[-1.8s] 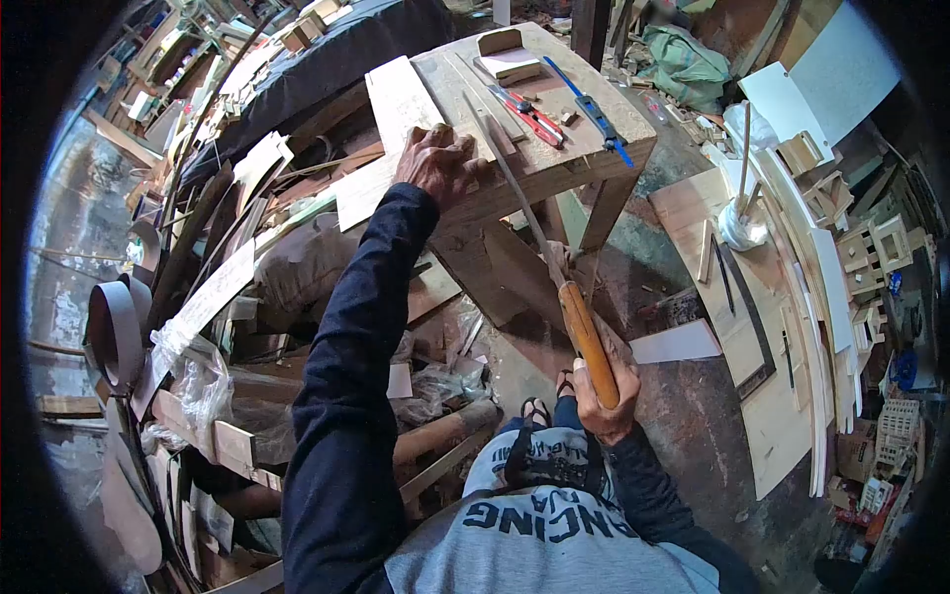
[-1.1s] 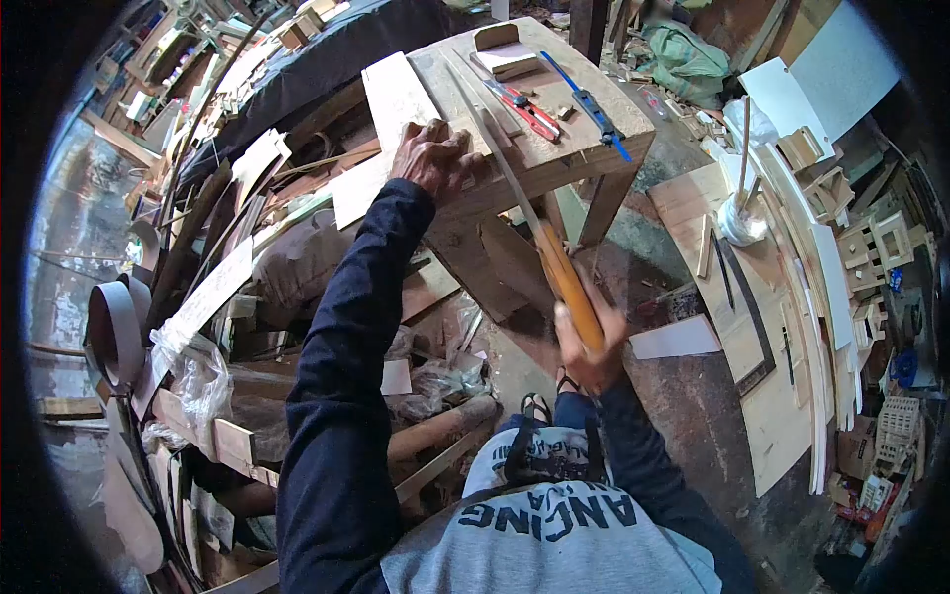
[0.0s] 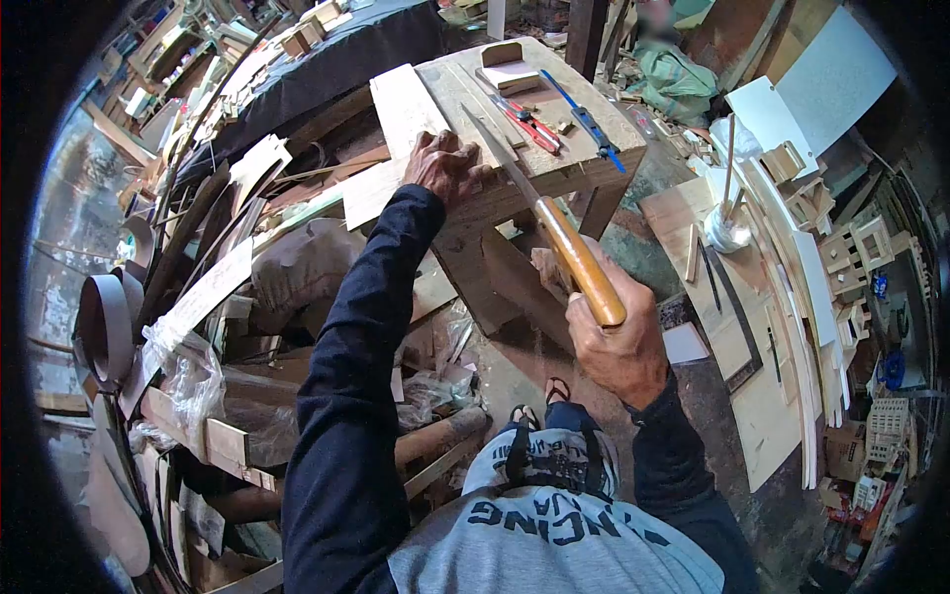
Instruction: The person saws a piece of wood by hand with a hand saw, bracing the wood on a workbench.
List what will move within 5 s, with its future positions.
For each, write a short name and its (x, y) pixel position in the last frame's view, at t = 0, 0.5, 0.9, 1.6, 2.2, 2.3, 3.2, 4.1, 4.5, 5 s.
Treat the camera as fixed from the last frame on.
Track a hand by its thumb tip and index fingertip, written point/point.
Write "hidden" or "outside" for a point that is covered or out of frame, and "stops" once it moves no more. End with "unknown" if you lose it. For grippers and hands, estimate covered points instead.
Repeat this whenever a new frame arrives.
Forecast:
hand saw with wooden handle: (540, 208) (532, 184) (542, 186) (535, 204) (570, 258) (554, 222) (531, 176) (573, 237) (533, 182) (532, 185)
left hand: (478, 169)/(472, 149) (475, 175)/(471, 155) (481, 164)/(472, 147) (480, 164)/(473, 146) (480, 163)/(470, 148) (477, 167)/(471, 149) (478, 165)/(468, 146) (482, 159)/(471, 144) (480, 164)/(470, 144) (485, 163)/(471, 129)
right hand: (578, 302)/(584, 241) (566, 258)/(563, 214) (577, 267)/(577, 230) (565, 281)/(571, 222) (600, 341)/(604, 293) (583, 297)/(586, 248) (562, 251)/(563, 211) (610, 333)/(613, 279) (563, 263)/(565, 210) (555, 260)/(561, 216)

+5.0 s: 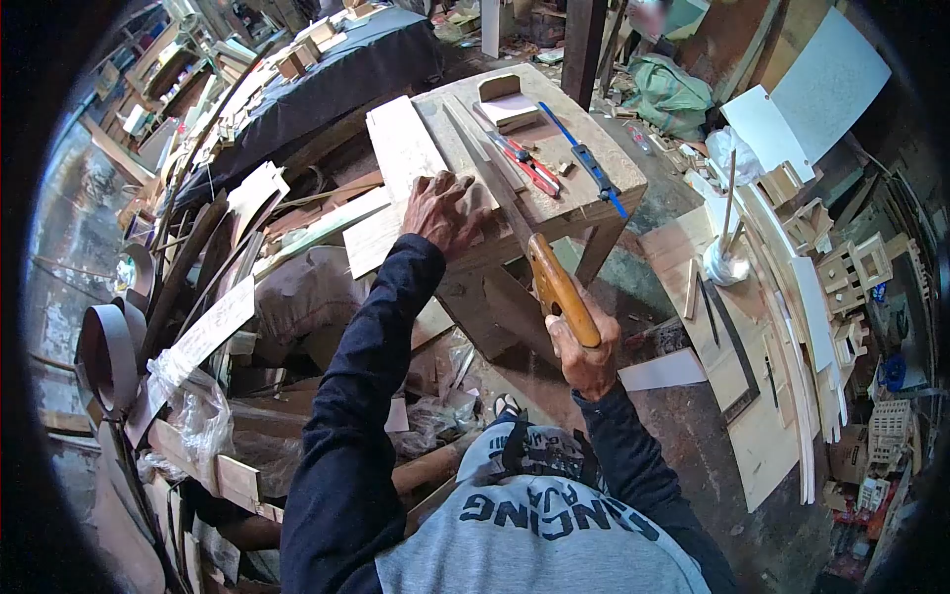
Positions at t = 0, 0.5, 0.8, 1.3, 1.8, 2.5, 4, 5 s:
hand saw with wooden handle: (534, 242) (530, 249) (537, 252) (595, 244) (607, 253) (612, 271) (561, 296) (554, 295)
short flat wooden board: (386, 235) (383, 226) (384, 227) (397, 235) (411, 252) (404, 229) (386, 242) (384, 238)
left hand: (485, 212)/(470, 175) (483, 216)/(436, 143) (478, 220)/(448, 150) (487, 213)/(469, 173) (490, 231)/(486, 207) (475, 205)/(468, 171) (487, 219)/(455, 191) (479, 216)/(457, 192)
right hand: (557, 318)/(563, 273) (551, 329)/(560, 285) (557, 345)/(570, 304) (615, 384)/(621, 360) (637, 381)/(643, 344) (639, 379)/(643, 345) (592, 377)/(601, 329) (584, 378)/(591, 333)

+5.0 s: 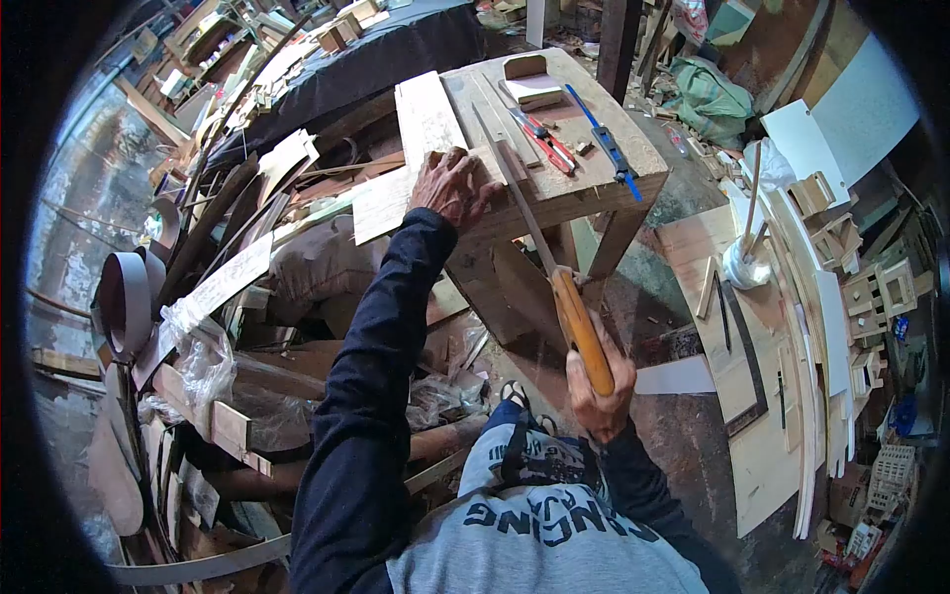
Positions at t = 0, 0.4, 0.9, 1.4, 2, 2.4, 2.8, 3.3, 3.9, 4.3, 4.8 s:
hand saw with wooden handle: (552, 267) (537, 231) (544, 253) (563, 301) (547, 272) (535, 234) (534, 237) (548, 261) (571, 286) (574, 296) (545, 252)
right hand: (575, 359)/(588, 313) (557, 315)/(569, 271) (566, 336)/(577, 292) (582, 398)/(598, 355) (568, 358)/(586, 311) (558, 322)/(569, 280) (550, 323)/(567, 272) (573, 364)/(587, 302) (600, 390)/(610, 339) (603, 404)/(612, 353) (573, 347)/(586, 287)

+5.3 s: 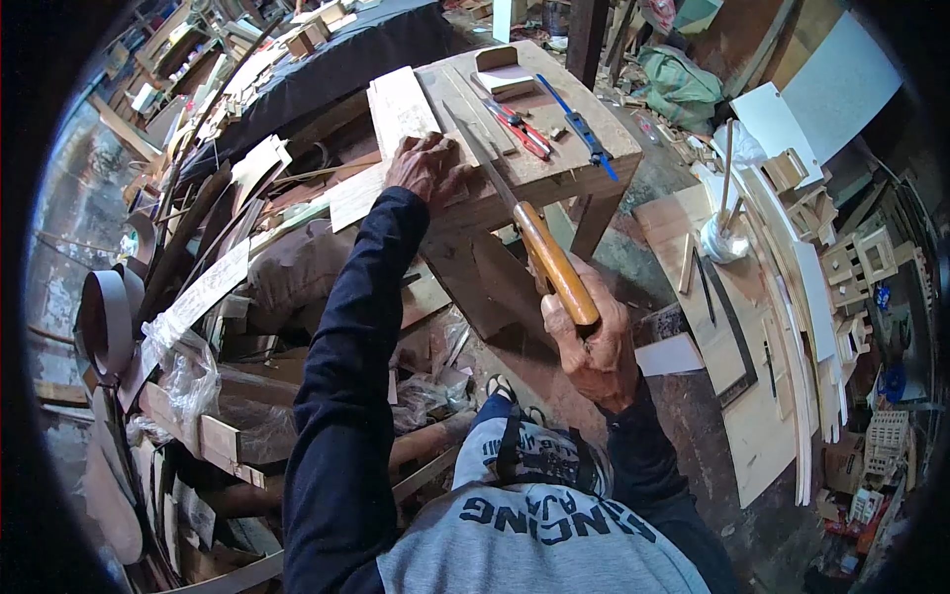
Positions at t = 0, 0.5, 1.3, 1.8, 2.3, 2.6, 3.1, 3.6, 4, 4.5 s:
hand saw with wooden handle: (521, 211) (520, 215) (552, 284) (542, 272) (537, 266) (546, 277) (515, 205) (511, 200) (548, 249) (513, 178)
right hand: (551, 303)/(561, 257) (534, 303)/(557, 251) (576, 380)/(594, 338) (563, 367)/(575, 338) (554, 357)/(559, 332) (564, 372)/(578, 343) (535, 286)/(550, 246) (529, 283)/(547, 241) (572, 335)/(583, 298) (530, 250)/(545, 207)

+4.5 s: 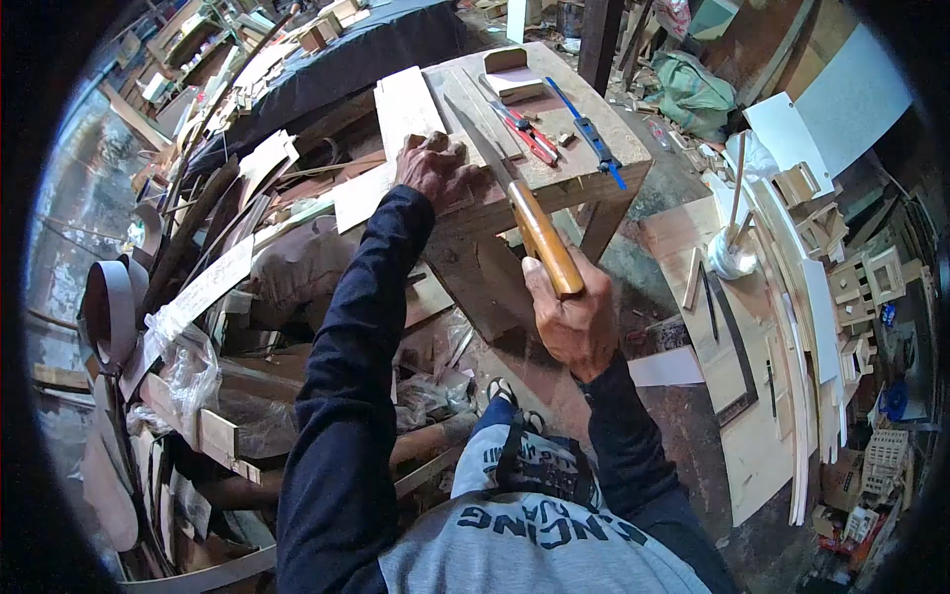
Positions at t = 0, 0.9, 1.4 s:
hand saw with wooden handle: (515, 190) (542, 220) (544, 249)
right hand: (529, 266)/(547, 221) (564, 309)/(577, 270) (567, 342)/(580, 294)

